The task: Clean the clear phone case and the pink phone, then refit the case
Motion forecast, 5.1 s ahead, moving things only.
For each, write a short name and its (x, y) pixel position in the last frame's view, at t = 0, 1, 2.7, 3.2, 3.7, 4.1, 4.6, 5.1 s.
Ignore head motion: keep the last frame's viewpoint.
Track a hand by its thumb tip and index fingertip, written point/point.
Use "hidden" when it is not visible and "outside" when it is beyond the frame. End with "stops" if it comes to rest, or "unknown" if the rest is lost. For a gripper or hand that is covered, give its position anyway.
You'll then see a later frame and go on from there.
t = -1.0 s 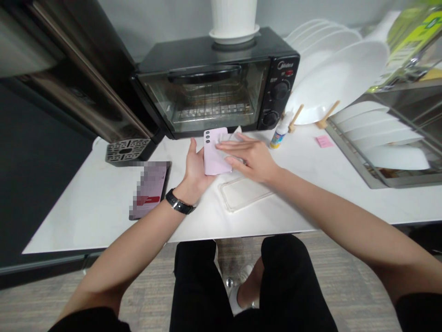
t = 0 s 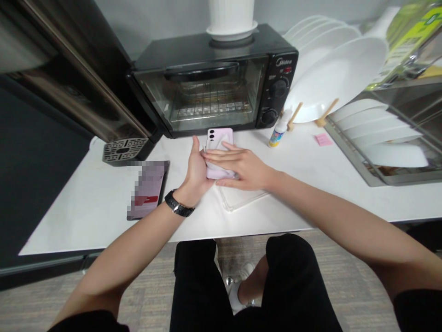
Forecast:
pink phone: (220, 153) (224, 155) (208, 147) (213, 151) (224, 160) (217, 149) stops
white cleaning wipe: (217, 150) (230, 132) (223, 146) (222, 156) (228, 137) (227, 133) (218, 153) (217, 155)
left hand: (201, 139)/(223, 140) (209, 140)/(228, 139) (196, 138)/(217, 134) (197, 138)/(220, 137) (207, 139)/(231, 141) (198, 136)/(221, 134) (198, 139)/(220, 138) (196, 138)/(222, 139)
right hand: (224, 185)/(207, 159) (227, 158)/(220, 134) (224, 174)/(211, 152) (223, 187)/(207, 163) (222, 176)/(219, 135) (226, 168)/(217, 138) (225, 182)/(209, 161) (226, 187)/(209, 167)

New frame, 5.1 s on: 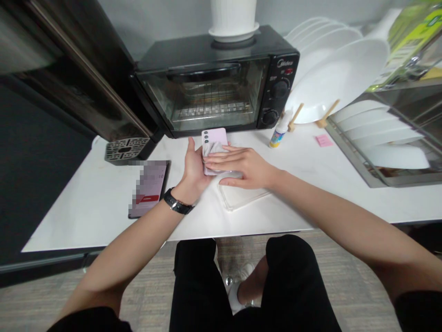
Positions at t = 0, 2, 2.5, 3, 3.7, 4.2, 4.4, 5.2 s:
pink phone: (215, 151) (213, 149) (216, 150) (220, 153) (219, 153) (222, 155) (223, 156) (213, 149)
white cleaning wipe: (218, 155) (220, 151) (219, 155) (217, 150) (223, 143) (233, 135) (219, 151) (228, 143)
right hand: (226, 186)/(210, 167) (227, 174)/(212, 163) (226, 183)/(209, 167) (222, 188)/(207, 157) (223, 180)/(210, 151) (228, 167)/(219, 139) (225, 184)/(209, 159) (227, 169)/(214, 152)

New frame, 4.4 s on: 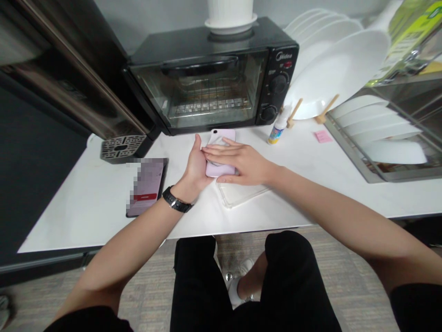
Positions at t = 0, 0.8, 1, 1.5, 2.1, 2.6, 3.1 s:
pink phone: (221, 153) (211, 146) (214, 147) (220, 151) (217, 147) (211, 149) hidden
white cleaning wipe: (217, 148) (226, 139) (233, 132) (229, 131) (227, 132) (219, 160) (219, 157)
left hand: (206, 137)/(228, 138) (201, 135)/(220, 133) unknown
right hand: (224, 181)/(207, 156) (225, 166)/(212, 149) (225, 162)/(217, 136) (226, 160)/(216, 139) (225, 166)/(214, 141) (223, 186)/(204, 160) (225, 184)/(207, 159)

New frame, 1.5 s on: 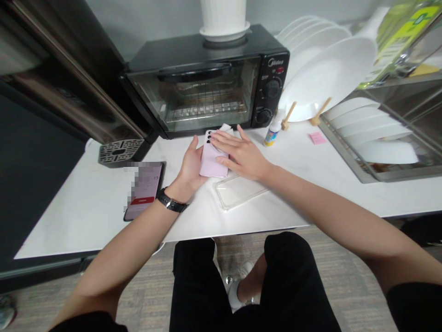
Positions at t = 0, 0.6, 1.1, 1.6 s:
pink phone: (215, 154) (212, 151) (206, 152) hidden
white cleaning wipe: (224, 135) (221, 136) (214, 163) (214, 160)
left hand: (201, 139)/(223, 141) (197, 138)/(218, 137) (193, 141)/(212, 140) unknown
right hand: (221, 164)/(211, 143) (220, 169)/(209, 145) (218, 189)/(200, 163) (220, 186)/(203, 163)

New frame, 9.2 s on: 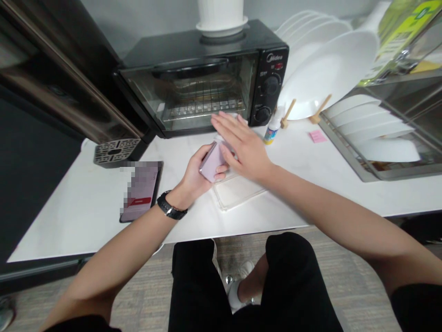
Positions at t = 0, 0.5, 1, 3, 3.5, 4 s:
pink phone: (217, 158) (218, 158) (220, 158) hidden (227, 166) (231, 172)
white cleaning wipe: (231, 127) (230, 126) (238, 125) (223, 175) (231, 150) (233, 159)
right hand: (223, 154)/(215, 125) (226, 150)/(216, 125) (232, 147)/(218, 128) (224, 192)/(213, 164) (227, 164)/(222, 151) (227, 174)/(223, 158)

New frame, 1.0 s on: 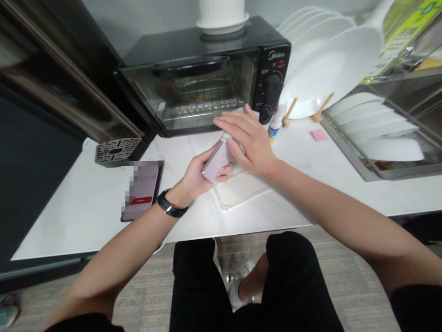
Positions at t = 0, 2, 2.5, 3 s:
pink phone: (220, 158) hidden (227, 165) (232, 171)
white cleaning wipe: (238, 124) (224, 175) (231, 149) (233, 158)
left hand: (219, 149)/(230, 147) (238, 182)/(240, 178) (238, 179)/(242, 173) (240, 182)/(244, 179)
right hand: (232, 146)/(218, 126) (224, 191)/(214, 163) (228, 163)/(223, 150) (228, 173)/(224, 157)

